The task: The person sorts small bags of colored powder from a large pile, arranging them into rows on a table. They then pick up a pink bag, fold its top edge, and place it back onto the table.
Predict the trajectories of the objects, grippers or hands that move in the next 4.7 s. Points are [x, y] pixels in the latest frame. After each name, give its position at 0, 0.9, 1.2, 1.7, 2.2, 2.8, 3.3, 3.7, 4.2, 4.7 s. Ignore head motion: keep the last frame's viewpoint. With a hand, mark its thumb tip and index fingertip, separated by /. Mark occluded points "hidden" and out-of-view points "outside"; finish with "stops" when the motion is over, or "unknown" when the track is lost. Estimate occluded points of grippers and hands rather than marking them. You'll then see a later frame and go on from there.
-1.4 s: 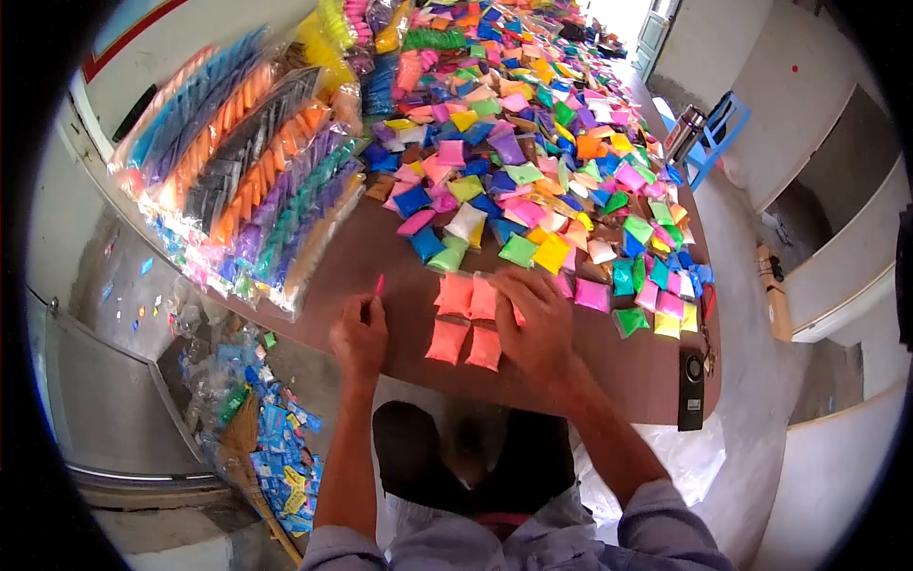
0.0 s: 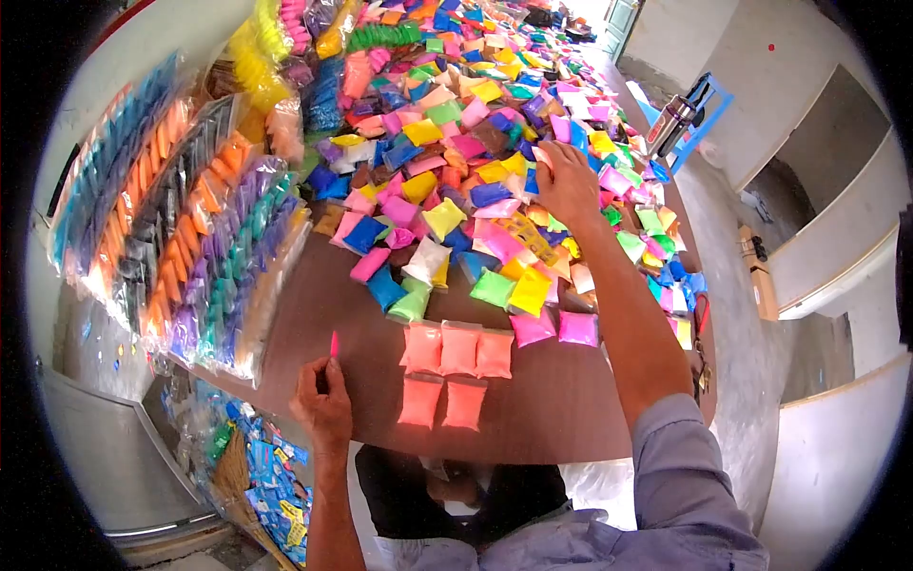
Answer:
coral pink powder bag: [542, 157] [621, 335] [590, 402] [582, 399] [571, 413] [563, 420] [564, 429] [564, 427] [552, 439] [550, 444]
left hand: [331, 362]/[327, 362] [330, 366]/[325, 366] [332, 368]/[328, 369] [338, 370]/[331, 369] [503, 433]/[490, 417] [561, 419]/[554, 414] [570, 429]/[560, 418] [562, 427]/[557, 422] stops
right hand: [542, 161]/[543, 143] [630, 327]/[613, 317] [593, 401]/[589, 383] [583, 406]/[589, 386] [573, 417]/[579, 402] [575, 416]/[575, 404] [575, 424]/[573, 417] [576, 420]/[571, 414] [568, 426]/[563, 427] [565, 433]/[563, 433]

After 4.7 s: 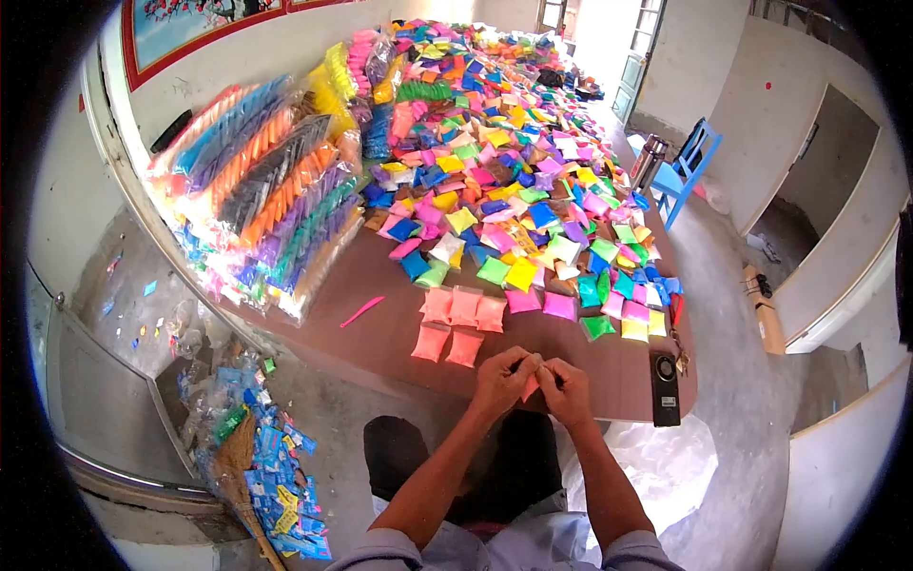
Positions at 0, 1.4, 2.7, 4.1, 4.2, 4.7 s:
coral pink powder bag: [531, 381] [460, 391] [545, 362] [552, 365] [550, 366] [557, 361]
left hand: [534, 360]/[535, 363] [451, 385]/[460, 397] [549, 345]/[553, 353] [550, 359]/[544, 366] stops
right hand: [542, 369]/[542, 373] [564, 352]/[553, 363] [557, 359]/[553, 360] [567, 356]/[559, 358] [564, 355]/[556, 358] [575, 353]/[568, 354]

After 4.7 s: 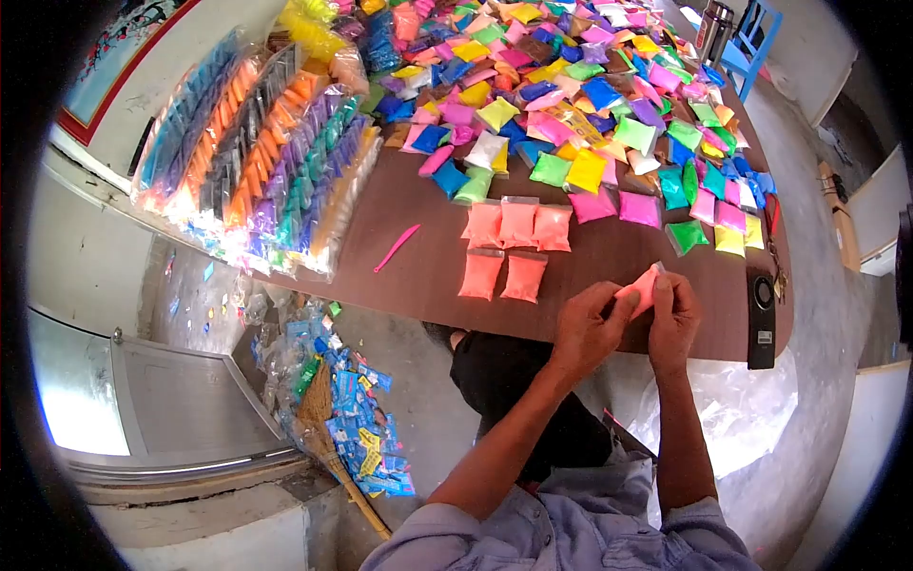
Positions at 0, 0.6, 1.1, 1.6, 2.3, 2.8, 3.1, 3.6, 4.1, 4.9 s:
coral pink powder bag: [641, 291] [643, 292] [648, 286] [641, 288] [632, 293] [632, 296] [628, 300] [627, 303] stops
right hand: [664, 280]/[654, 280] [660, 283]/[654, 280] [665, 280]/[660, 276] [657, 285]/[655, 280] [650, 288]/[647, 284] [646, 287]/[643, 283] [642, 290]/[640, 287] stops

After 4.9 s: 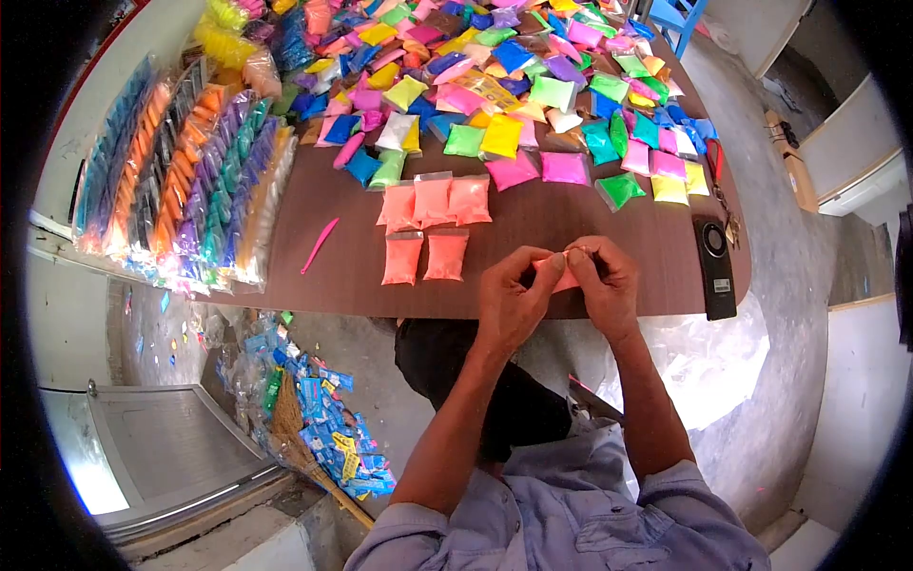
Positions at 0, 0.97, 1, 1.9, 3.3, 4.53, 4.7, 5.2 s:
coral pink powder bag: [562, 274] [560, 270] [561, 270] [529, 206] [532, 221] [532, 203] [531, 206] [524, 197]
left hand: [559, 260]/[557, 262] [554, 257]/[552, 260] [555, 256]/[553, 259] [530, 190]/[535, 203] [532, 199]/[529, 209] [533, 194]/[534, 209] [530, 197]/[532, 211] [538, 199]/[529, 220]
right hand: [577, 253]/[572, 252] [569, 252]/[566, 251] [569, 253]/[565, 251] [534, 178]/[536, 185] [531, 173]/[531, 193] [539, 164]/[543, 183] [534, 168]/[541, 187] [540, 162]/[541, 181]

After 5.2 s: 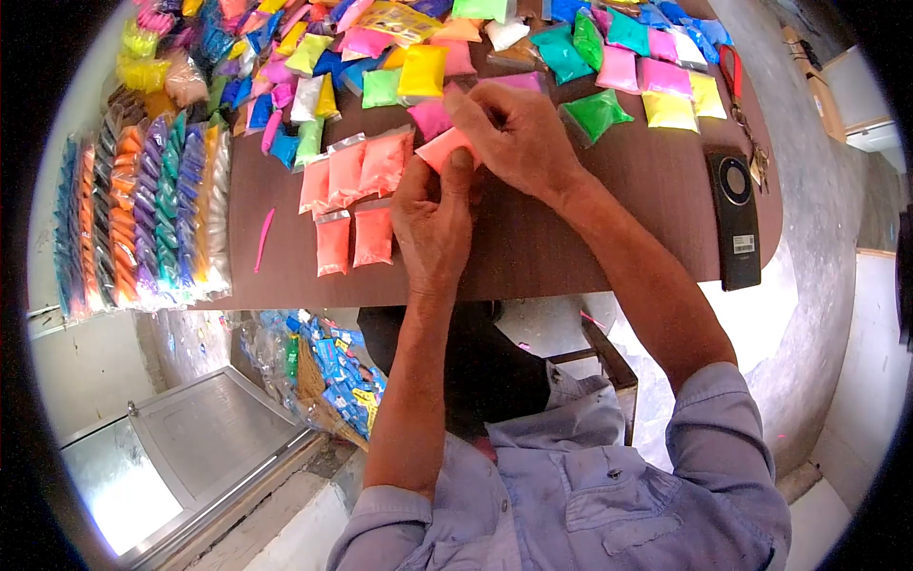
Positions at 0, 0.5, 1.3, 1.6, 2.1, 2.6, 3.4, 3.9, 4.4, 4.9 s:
coral pink powder bag: [445, 151] [442, 153] [445, 157] [446, 157] [445, 157] [445, 156] [445, 157] [451, 157] [448, 165] [508, 187]
left hand: [463, 151]/[461, 177] [463, 153]/[458, 158] [458, 150]/[461, 158] [456, 148]/[463, 162] [457, 151]/[460, 173] [467, 154]/[462, 152] [458, 148]/[462, 152] [452, 148]/[462, 156] [447, 166]/[440, 165] [518, 241]/[492, 192]
right hand: [453, 102]/[471, 122] [447, 110]/[469, 128] [441, 113]/[470, 134] [440, 114]/[473, 134] [438, 115]/[468, 136] [442, 111]/[469, 133] [439, 114]/[465, 132] [443, 112]/[471, 133] [481, 143]/[510, 148] [526, 175]/[512, 179]

